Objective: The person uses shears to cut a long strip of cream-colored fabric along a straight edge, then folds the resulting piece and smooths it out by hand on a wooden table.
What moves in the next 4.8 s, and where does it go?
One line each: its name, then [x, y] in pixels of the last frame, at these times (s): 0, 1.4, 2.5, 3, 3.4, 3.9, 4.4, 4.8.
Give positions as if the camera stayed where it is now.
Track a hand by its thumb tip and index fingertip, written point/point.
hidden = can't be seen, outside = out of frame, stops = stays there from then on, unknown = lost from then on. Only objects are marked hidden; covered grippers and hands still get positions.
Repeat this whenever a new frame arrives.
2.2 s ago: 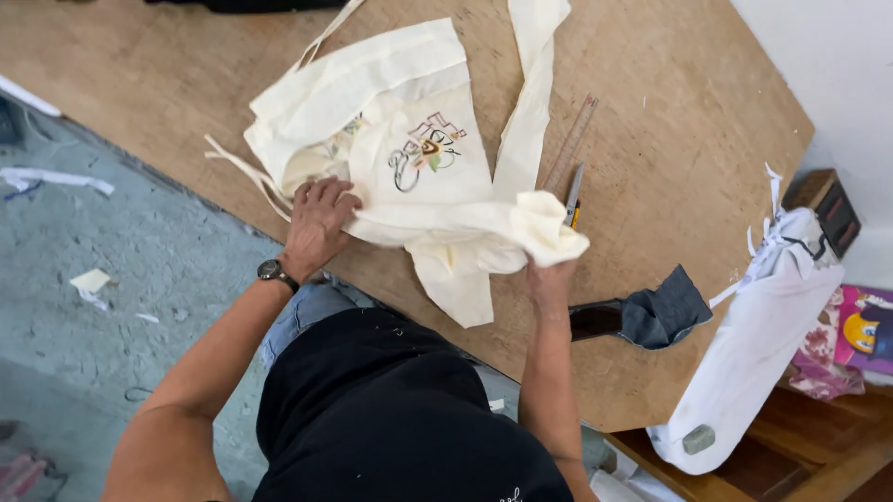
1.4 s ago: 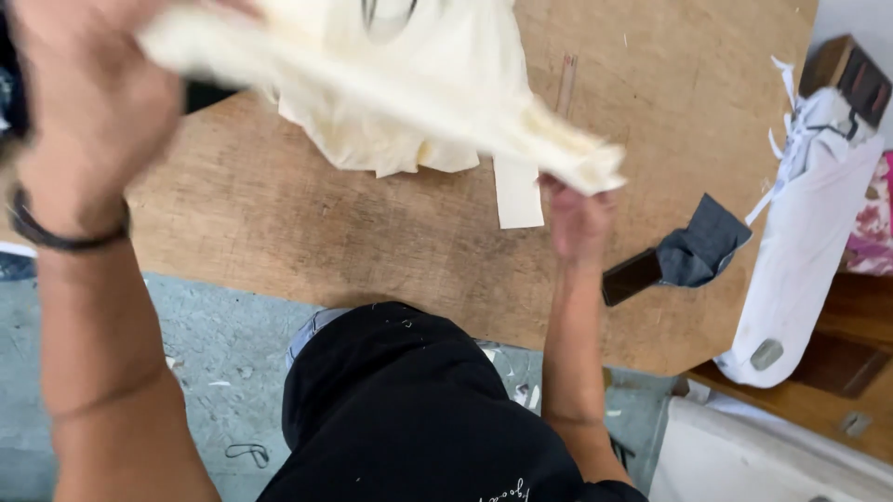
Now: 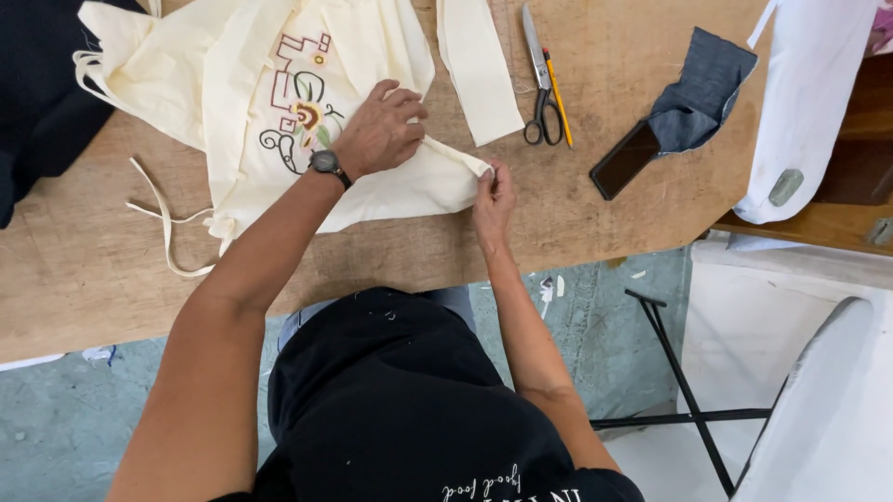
cream embroidered blouse with drawstrings: [300, 112] [311, 116] [300, 96] [303, 51] [288, 51] [269, 51] [312, 79] [308, 85]
left hand: [422, 140]/[415, 140] [283, 221]/[270, 218] [352, 166]/[350, 164] unknown
right hand: [488, 173]/[484, 167] [492, 183]/[500, 181] [525, 136]/[527, 144] [519, 4]/[526, 10] [397, 61]/[411, 35] [317, 139]/[326, 144] [468, 132]/[473, 141] [422, 196]/[436, 209]

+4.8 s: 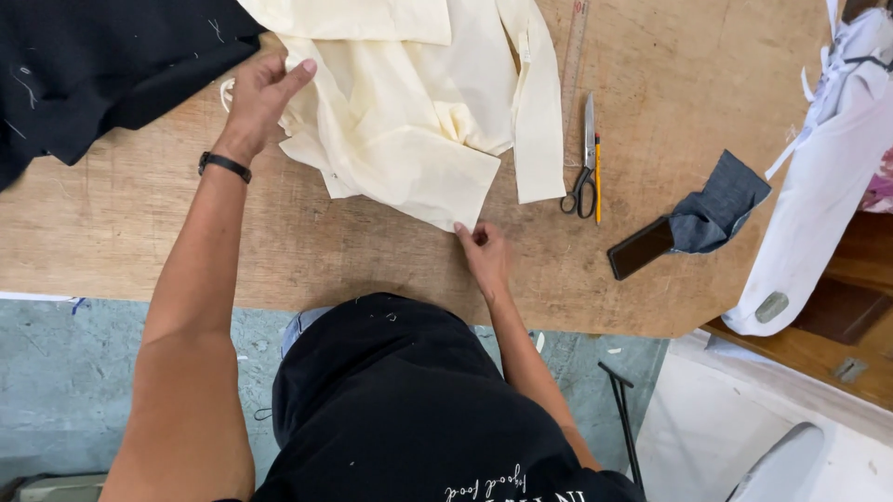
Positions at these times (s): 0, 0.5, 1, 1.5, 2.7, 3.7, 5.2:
cream embroidered blouse with drawstrings: [393, 100] [382, 96] [508, 25] [340, 97] [322, 91] [328, 88] [344, 110]
left hand: [313, 64]/[298, 80] [258, 60]/[264, 60] outside [264, 154]/[243, 171] [430, 150]/[427, 137] [446, 145]/[450, 147] [418, 248]/[428, 206]
right hand: [462, 225]/[469, 240] [511, 198]/[513, 205] [618, 96]/[619, 118] [480, 208]/[487, 222] [480, 163]/[488, 165] [471, 146]/[482, 137] [430, 188]/[440, 153]

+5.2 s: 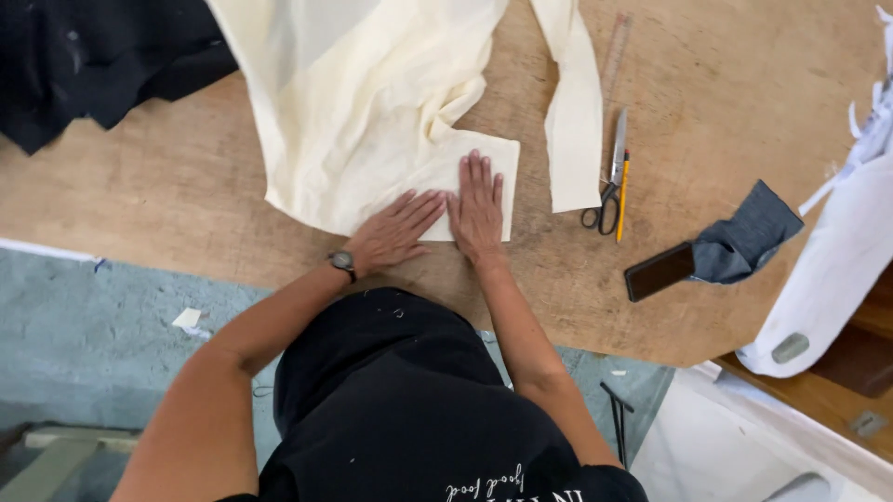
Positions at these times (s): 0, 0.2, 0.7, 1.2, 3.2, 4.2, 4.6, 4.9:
cream embroidered blouse with drawstrings: [374, 105] [370, 126] [375, 143] [375, 150] [371, 29] [425, 128] [410, 123] [403, 129]
left hand: [433, 249]/[447, 208] [373, 271]/[388, 239] [355, 267]/[366, 240] [419, 257]/[435, 229] outside [362, 75]/[346, 76] [347, 136]/[332, 121] [326, 102]/[320, 107]
right hand: [451, 191]/[465, 157] [447, 195]/[464, 160] [391, 250]/[389, 213] [483, 243]/[505, 214] [465, 186]/[494, 149] [543, 185]/[546, 187] [519, 196]/[519, 198] [524, 174]/[520, 180]

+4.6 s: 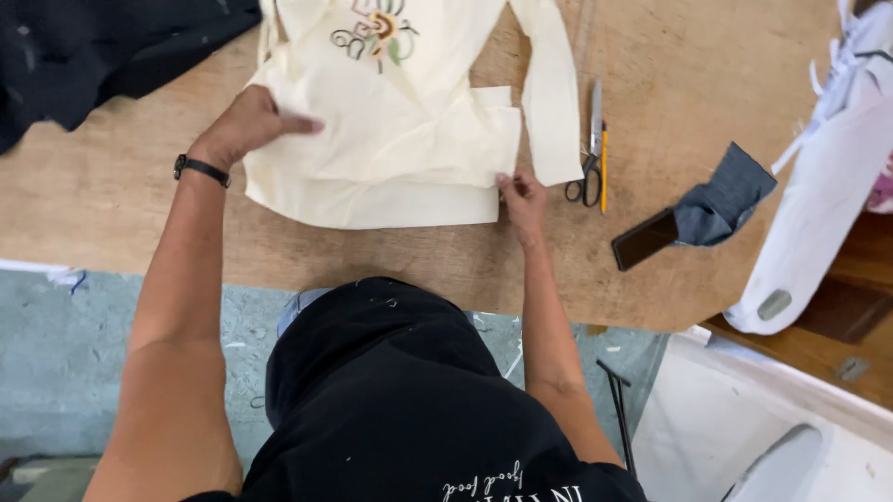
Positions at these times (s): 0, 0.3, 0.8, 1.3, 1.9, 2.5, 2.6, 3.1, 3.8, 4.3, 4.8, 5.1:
cream embroidered blouse with drawstrings: [384, 105] [377, 111] [366, 128] [367, 129] [373, 125] [365, 106] [368, 100] [369, 100] [361, 99] stops
left hand: [319, 121]/[302, 106] [295, 88]/[289, 93] [274, 173]/[248, 194] [272, 170]/[253, 184] [269, 166]/[225, 145] [434, 117]/[455, 110] [415, 96]/[421, 90] [433, 128]/[424, 120] [425, 128]/[415, 94] [426, 126]/[434, 116] [430, 114]/[419, 111] [429, 112]/[415, 112]
right hand: [500, 173]/[501, 175] [504, 149]/[500, 155] [490, 202]/[488, 204] [490, 198]/[489, 199] [483, 199]/[490, 205] [479, 202]/[496, 187] [479, 202]/[496, 187] [491, 151]/[505, 137] [468, 131]/[479, 131] [471, 134]/[473, 127] [470, 129]/[471, 125] [473, 125]/[471, 124]

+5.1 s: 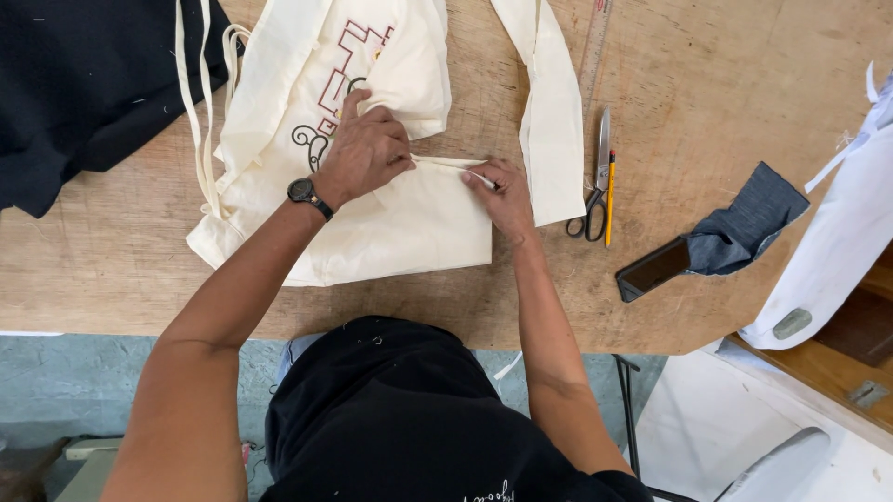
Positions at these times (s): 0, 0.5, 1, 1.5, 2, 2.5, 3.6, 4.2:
left hand: [416, 162]/[401, 161] [412, 151]/[397, 155] [413, 138]/[417, 144] [432, 190]/[441, 172] [442, 206]/[450, 171] [447, 218]/[449, 172] [451, 222]/[450, 173] [448, 226]/[450, 176]
right hand: [462, 176]/[461, 172] [465, 165]/[467, 172] [465, 162]/[471, 169] [489, 170]/[497, 160] [482, 246]/[472, 238] [476, 227]/[488, 217] [481, 234]/[481, 233] [485, 216]/[485, 207]

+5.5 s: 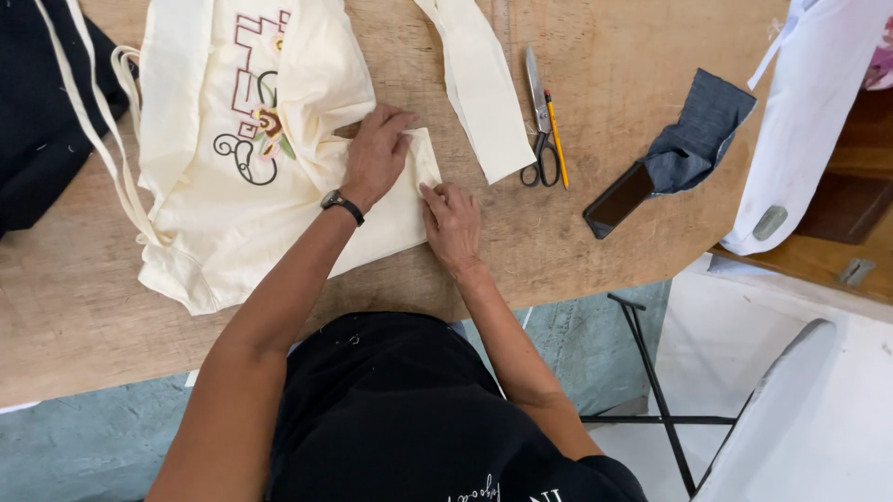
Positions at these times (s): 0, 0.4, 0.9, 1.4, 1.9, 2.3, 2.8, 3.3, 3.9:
left hand: [409, 139]/[417, 120] [417, 141]/[416, 132] [416, 141]/[409, 135] [415, 143]/[415, 126] [421, 137]/[418, 134] [418, 131]/[415, 129] [407, 131]/[414, 124] [339, 180]/[325, 165] [335, 171]/[325, 168]
right hand: [425, 200]/[423, 188] [432, 213]/[427, 203] [435, 218]/[438, 209] [444, 232]/[449, 226] [446, 229]/[443, 228] [450, 223]/[448, 222] [435, 160]/[434, 144] [429, 149]/[426, 150] [429, 155]/[425, 154]

